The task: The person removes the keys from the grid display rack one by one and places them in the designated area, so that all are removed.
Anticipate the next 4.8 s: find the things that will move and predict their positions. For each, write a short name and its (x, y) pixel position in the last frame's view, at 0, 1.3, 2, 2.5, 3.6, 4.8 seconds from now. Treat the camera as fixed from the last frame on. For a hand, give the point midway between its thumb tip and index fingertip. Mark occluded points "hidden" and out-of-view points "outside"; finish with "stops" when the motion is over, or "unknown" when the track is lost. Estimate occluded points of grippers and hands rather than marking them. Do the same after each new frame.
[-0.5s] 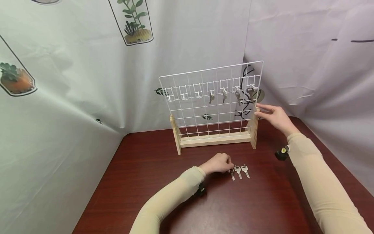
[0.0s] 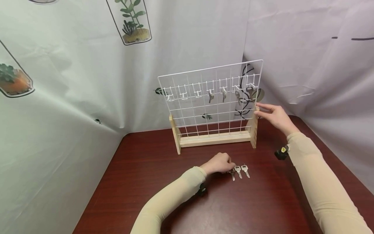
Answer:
left hand: (230, 170) (224, 161) (216, 127) (208, 104) (213, 94) (210, 96)

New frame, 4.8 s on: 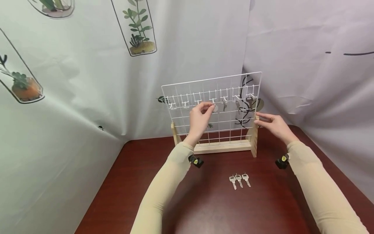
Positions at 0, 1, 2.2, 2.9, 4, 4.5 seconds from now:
silver key with ring: (214, 109) (209, 131) (224, 174) (225, 179) stops
left hand: (211, 104) (206, 124) (223, 169) (223, 174) stops

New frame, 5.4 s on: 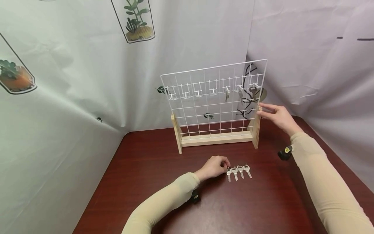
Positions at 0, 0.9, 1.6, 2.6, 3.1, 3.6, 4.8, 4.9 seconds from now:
left hand: (226, 170) (227, 171) (224, 163) (221, 118) (226, 104) (227, 95) (231, 94) (231, 94)

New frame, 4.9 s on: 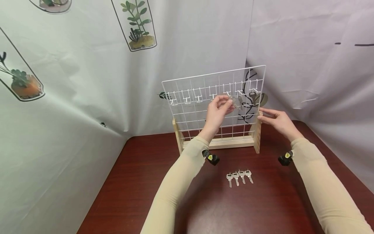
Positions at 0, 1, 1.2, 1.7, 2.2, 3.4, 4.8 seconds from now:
silver key with ring: (231, 104) (229, 118) (227, 121) (222, 130) (220, 137) (217, 145) (213, 148)
left hand: (230, 99) (227, 113) (225, 115) (221, 122) (218, 129) (216, 139) (212, 140)

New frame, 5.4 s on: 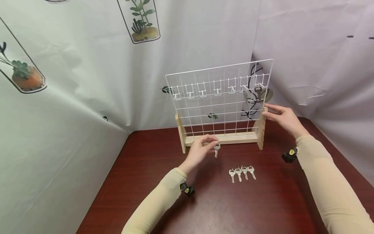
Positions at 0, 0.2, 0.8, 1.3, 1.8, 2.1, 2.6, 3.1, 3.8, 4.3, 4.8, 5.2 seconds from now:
silver key with ring: (217, 149) (218, 152) (221, 165) (224, 171) (223, 172) (223, 174) (226, 175) stops
left hand: (216, 142) (217, 147) (220, 160) (222, 166) (223, 168) (224, 168) (225, 169) (224, 171) (226, 171) (226, 170) (220, 162) (218, 140)

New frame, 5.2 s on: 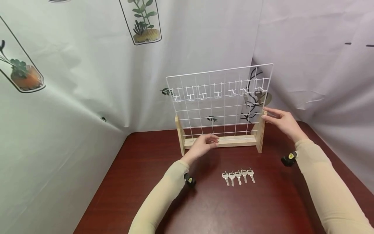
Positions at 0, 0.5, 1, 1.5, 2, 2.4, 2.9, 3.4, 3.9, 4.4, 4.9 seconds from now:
silver key with ring: (245, 98) (245, 98) (245, 98) (245, 98) (245, 99) (246, 100) (248, 102) (250, 107) (241, 114) (220, 126) (207, 136)
left hand: (217, 143) (223, 124) (239, 111) (249, 106) (250, 101) (248, 99) (249, 99) (252, 102) (243, 111) (220, 122) (208, 134)

